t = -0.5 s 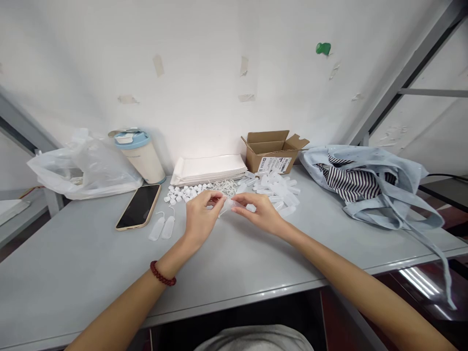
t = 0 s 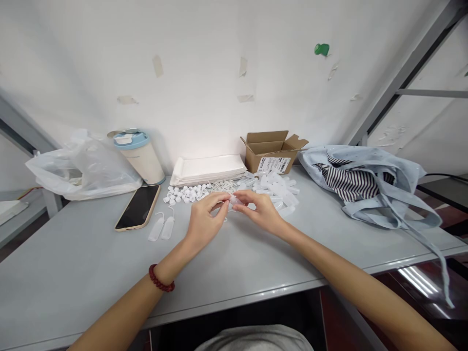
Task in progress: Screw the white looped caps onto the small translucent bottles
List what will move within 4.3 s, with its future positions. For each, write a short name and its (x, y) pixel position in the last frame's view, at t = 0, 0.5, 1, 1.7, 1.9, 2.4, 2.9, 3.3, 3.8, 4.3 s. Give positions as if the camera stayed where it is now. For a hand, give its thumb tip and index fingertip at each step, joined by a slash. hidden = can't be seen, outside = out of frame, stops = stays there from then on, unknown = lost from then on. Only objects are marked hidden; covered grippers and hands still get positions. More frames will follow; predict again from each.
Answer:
small translucent bottle: (232, 203) (235, 199) (235, 200) (236, 199) (237, 200) (216, 212) (175, 226) (175, 226) (182, 227) hidden
white looped cap: (230, 197) (235, 194) (236, 193) (236, 191) (237, 192) (217, 198) (176, 210) (176, 211) (185, 205) (185, 205)
left hand: (228, 201)/(234, 199) (229, 206)/(240, 199) (232, 208)/(242, 196) (237, 211)/(239, 197) (237, 213)/(240, 198) (216, 223)/(216, 205) (178, 237)/(178, 219) (177, 236)/(179, 219) (199, 211)/(200, 204) (225, 219)/(227, 225)
right hand: (234, 206)/(231, 196) (237, 197)/(237, 193) (236, 201)/(235, 192) (235, 199)/(238, 194) (235, 200)/(238, 197) (228, 213)/(228, 212) (231, 215)/(226, 216) (236, 208)/(230, 209) (247, 195)/(243, 195) (247, 204)/(245, 198)

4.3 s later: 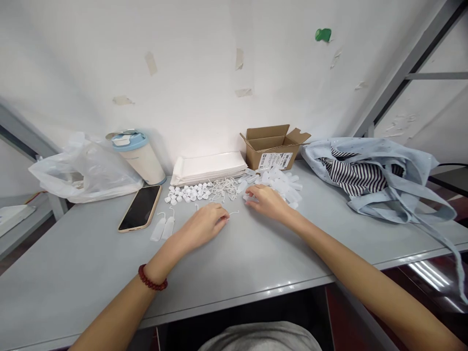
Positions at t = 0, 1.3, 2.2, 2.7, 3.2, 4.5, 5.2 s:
small translucent bottle: hidden hidden (204, 222) (178, 223) (179, 228) hidden hidden
small translucent bottle: (247, 198) (231, 203) (237, 201) (233, 201) (233, 204) (231, 209) (215, 217)
white looped cap: (231, 214) (230, 197) (233, 193) (230, 194) (229, 196) (227, 201) (214, 203)
left hand: (226, 218)/(229, 223) (225, 205)/(234, 201) (208, 230)/(207, 214) (181, 232)/(181, 217) (180, 235)/(181, 219) (219, 223)/(215, 200) (215, 226)/(215, 207)
right hand: (249, 202)/(246, 195) (233, 207)/(228, 197) (234, 198)/(234, 196) (233, 200)/(232, 198) (231, 201)/(230, 201) (228, 206)/(227, 205) (226, 211)/(229, 207)

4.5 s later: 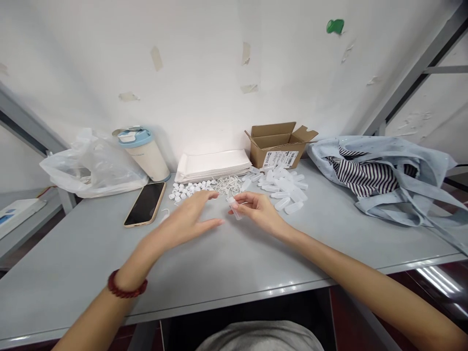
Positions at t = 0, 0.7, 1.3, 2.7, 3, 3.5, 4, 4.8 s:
small translucent bottle: (235, 207) (220, 215) (187, 223) stops
small translucent bottle: hidden hidden hidden hidden hidden (245, 190) (240, 196) (234, 202)
white looped cap: (230, 199) (219, 200) (191, 207) stops
left hand: (222, 220)/(218, 198) (218, 224)/(218, 205) (186, 232)/(188, 217) (231, 206)/(237, 200) (236, 204)/(241, 199) (226, 191)/(223, 187) (226, 187)/(224, 186) (225, 195)/(228, 195)
right hand: (231, 204)/(230, 203) (229, 210)/(232, 205) (237, 202)/(236, 200) (261, 186)/(252, 184) (257, 190)/(241, 185) (252, 195)/(242, 188) (243, 202)/(234, 195) (238, 208)/(228, 200)

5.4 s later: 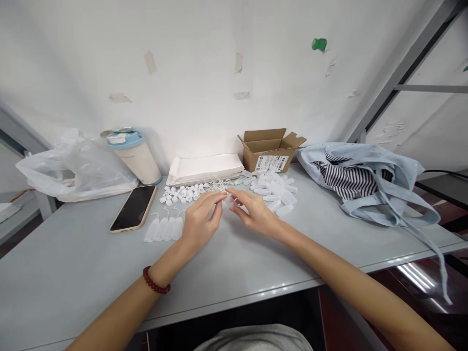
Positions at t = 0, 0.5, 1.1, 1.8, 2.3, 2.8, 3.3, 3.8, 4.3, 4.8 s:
small translucent bottle: (227, 203) (229, 198) (229, 204) (188, 229) stops
small translucent bottle: hidden hidden hidden hidden hidden hidden (273, 207) (270, 206) (238, 200) (234, 200)
white looped cap: (225, 195) (227, 193) (229, 195) (191, 212) stops
white looped cap: hidden hidden hidden hidden hidden hidden hidden (213, 180) (226, 199) (224, 197)
left hand: (219, 202)/(229, 199) (219, 204)/(230, 199) (232, 214)/(236, 197) (190, 237)/(190, 217) (186, 234)/(190, 216) (195, 216)/(197, 205) (209, 192)/(214, 196) (215, 180)/(214, 182) (227, 200)/(227, 198) (226, 198)/(224, 195)
right hand: (233, 206)/(223, 192) (233, 202)/(229, 194) (226, 209)/(229, 201) (233, 204)/(232, 200) (235, 199)/(235, 197) (247, 187)/(246, 186) (271, 190)/(262, 191) (279, 211)/(267, 208) (241, 202)/(239, 192) (236, 204)/(242, 202)

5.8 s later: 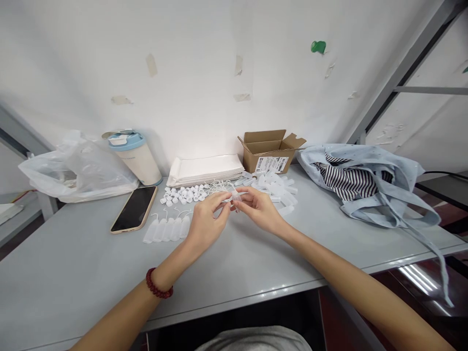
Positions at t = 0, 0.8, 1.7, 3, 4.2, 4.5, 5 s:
small translucent bottle: (235, 199) (235, 205) (195, 227) stops
small translucent bottle: hidden hidden hidden hidden (251, 197) (238, 210) (239, 214)
white looped cap: (231, 196) (233, 193) (194, 212) hidden hidden hidden (192, 209)
white looped cap: hidden hidden hidden hidden (224, 201) (229, 203) (236, 204)
left hand: (229, 202)/(236, 197) (234, 213)/(240, 196) (193, 237)/(197, 218) (213, 203)/(215, 201) (224, 202)/(226, 203) (227, 206)/(231, 206) (232, 212)/(239, 207)
right hand: (233, 202)/(233, 193) (232, 201)/(231, 199) (238, 196)/(237, 195) (252, 188)/(250, 188) (256, 201)/(247, 195) (240, 213)/(231, 201) (237, 214)/(231, 204)

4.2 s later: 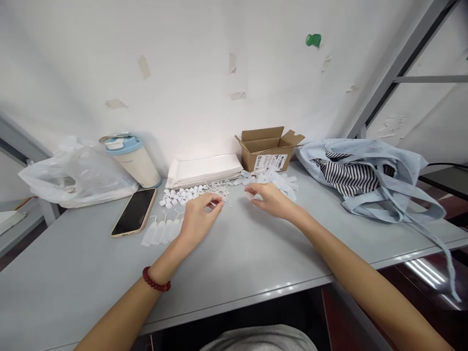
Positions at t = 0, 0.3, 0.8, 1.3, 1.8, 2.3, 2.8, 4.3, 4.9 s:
small translucent bottle: (250, 196) (237, 209) (237, 213) (237, 215) (238, 214) (237, 205) (234, 207) (204, 221) (199, 226)
white looped cap: (222, 201) (227, 203) (234, 204) (235, 206) (238, 204) (237, 188) (232, 190) (203, 206) (200, 212)
left hand: (222, 202)/(224, 204) (225, 206)/(230, 206) (231, 212)/(238, 207) (230, 211)/(236, 211) (235, 217)/(240, 207) (241, 219)/(243, 195) (237, 213)/(241, 197) (206, 225)/(208, 212) (198, 232)/(201, 218)
right hand: (255, 200)/(246, 195) (239, 213)/(230, 201) (235, 213)/(229, 204) (235, 216)/(236, 218) (236, 212)/(239, 216) (237, 202)/(229, 201) (236, 206)/(227, 200) (238, 199)/(234, 198) (239, 199)/(235, 199)

